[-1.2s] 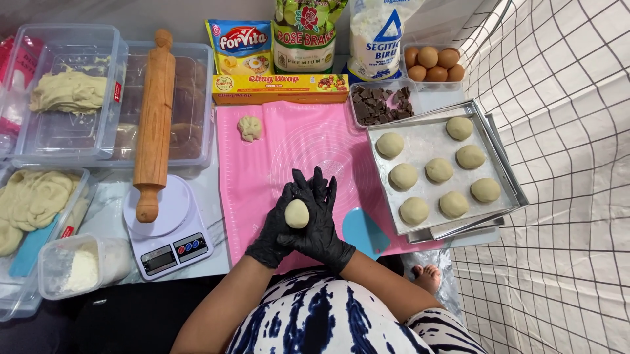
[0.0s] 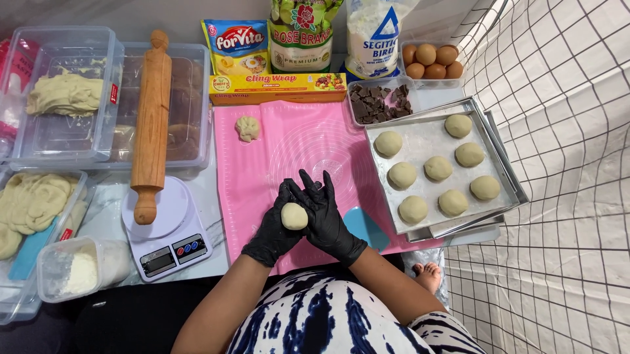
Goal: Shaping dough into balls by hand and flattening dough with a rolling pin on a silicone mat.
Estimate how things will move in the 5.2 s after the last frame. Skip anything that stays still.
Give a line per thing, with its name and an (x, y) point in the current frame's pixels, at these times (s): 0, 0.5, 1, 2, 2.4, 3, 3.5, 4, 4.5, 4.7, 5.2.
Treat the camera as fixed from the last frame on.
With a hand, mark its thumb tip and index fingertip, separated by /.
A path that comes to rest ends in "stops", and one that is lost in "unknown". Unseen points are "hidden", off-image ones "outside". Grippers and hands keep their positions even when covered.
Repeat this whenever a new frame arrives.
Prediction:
smooth round dough ball: (294, 216) (294, 219) (311, 211) (344, 196) (438, 133) (419, 137) stops
left hand: (291, 178)/(299, 197) (292, 183)/(312, 195) (290, 188)/(314, 190) (276, 175)/(318, 162) (255, 180)/(296, 165) (244, 181)/(285, 166) (281, 200)/(271, 169) (274, 212)/(258, 186) stops
right hand: (286, 229)/(287, 186) (286, 241)/(298, 175) (275, 214)/(269, 186) (343, 198)/(345, 174) (422, 138)/(437, 113) (403, 152)/(415, 119) (334, 188)/(341, 151) (304, 201)/(308, 172) (305, 200)/(307, 172) (306, 200)/(307, 172) (382, 188)/(391, 178)

